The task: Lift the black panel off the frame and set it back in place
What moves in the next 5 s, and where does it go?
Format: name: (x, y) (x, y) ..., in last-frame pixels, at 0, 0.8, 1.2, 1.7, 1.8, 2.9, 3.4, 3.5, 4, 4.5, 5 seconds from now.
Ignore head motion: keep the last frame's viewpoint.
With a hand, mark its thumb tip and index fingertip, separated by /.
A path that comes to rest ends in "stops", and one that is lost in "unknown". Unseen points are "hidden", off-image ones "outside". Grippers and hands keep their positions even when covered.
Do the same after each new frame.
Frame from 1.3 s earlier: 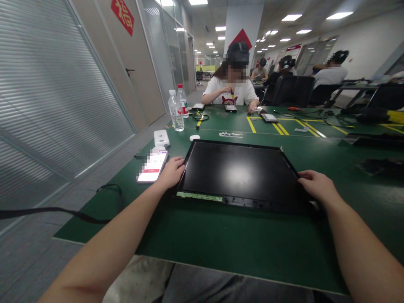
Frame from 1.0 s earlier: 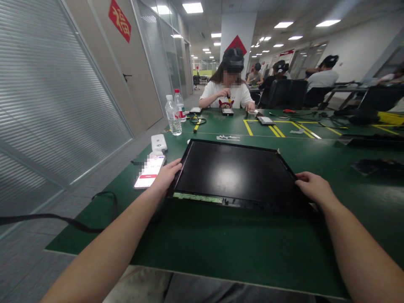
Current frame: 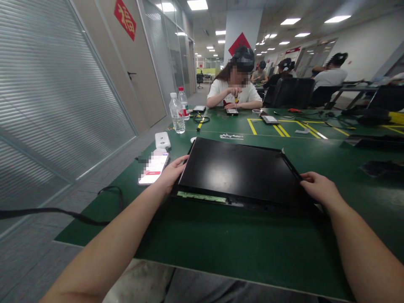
thin black display panel: (240, 168) (240, 168) (239, 167) (244, 159) (244, 158) hidden hidden hidden (336, 165) stops
left hand: (195, 164)/(191, 156) (191, 163)/(194, 156) (194, 163)/(195, 154) (192, 160)/(192, 149) (189, 158)/(189, 148) (194, 175)/(197, 166) (195, 176)/(198, 171) stops
right hand: (301, 182)/(299, 179) (301, 182)/(298, 179) (301, 182)/(298, 178) (299, 172)/(300, 172) (302, 170)/(301, 168) unknown

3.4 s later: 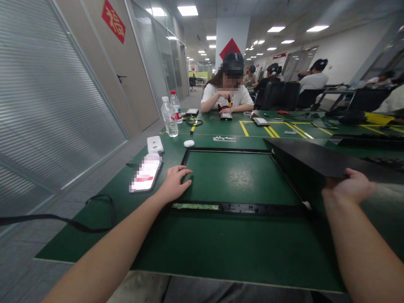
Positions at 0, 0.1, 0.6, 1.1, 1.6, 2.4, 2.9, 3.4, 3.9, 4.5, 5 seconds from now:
thin black display panel: hidden hidden (322, 163) (319, 162) (320, 163) (317, 155) (275, 154) (254, 159) (230, 161) (221, 163) (227, 166)

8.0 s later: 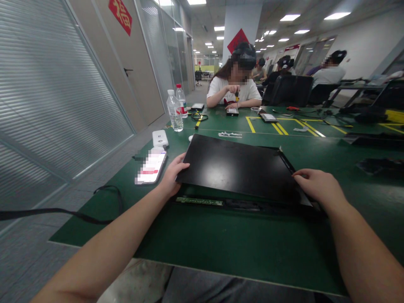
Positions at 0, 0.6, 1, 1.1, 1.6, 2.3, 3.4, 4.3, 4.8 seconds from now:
left hand: (190, 165)/(192, 154) (189, 158)/(192, 154) (194, 169)/(190, 165) (194, 170)/(191, 166) (194, 173)/(190, 168) stops

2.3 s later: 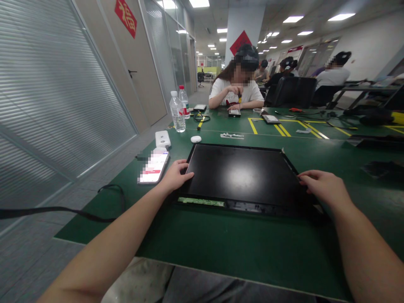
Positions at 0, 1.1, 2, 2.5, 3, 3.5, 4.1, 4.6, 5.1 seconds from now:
left hand: (196, 174)/(192, 170) (194, 174)/(191, 168) (193, 175)/(191, 169) (194, 174)/(192, 168) (194, 171)/(192, 165) (194, 168)/(192, 161) (194, 168)/(191, 160) (192, 174)/(191, 168) (192, 174)/(192, 168)

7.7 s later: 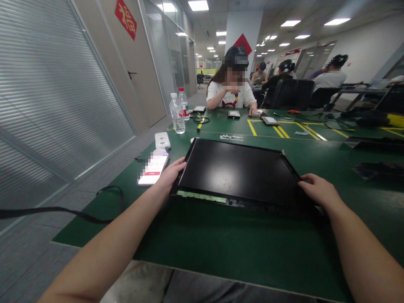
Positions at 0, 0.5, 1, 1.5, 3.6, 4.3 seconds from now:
thin black display panel: (240, 170) (240, 170) (239, 169) (238, 172) (250, 163) (260, 169)
left hand: (190, 164)/(188, 157) (194, 167)/(184, 157) (195, 167)/(195, 159) (194, 163)/(194, 163) (195, 166)/(192, 155) (197, 167)/(197, 163)

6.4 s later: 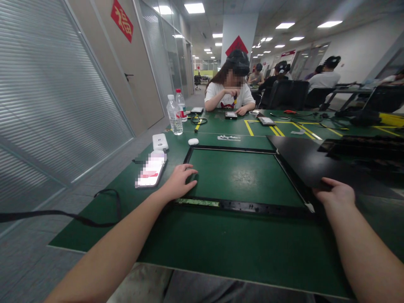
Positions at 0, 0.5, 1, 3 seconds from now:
thin black display panel: hidden hidden (330, 157) (247, 169)
left hand: (196, 181)/(197, 175) (196, 182)/(199, 176) (197, 182)/(199, 177) (190, 164)/(190, 161)

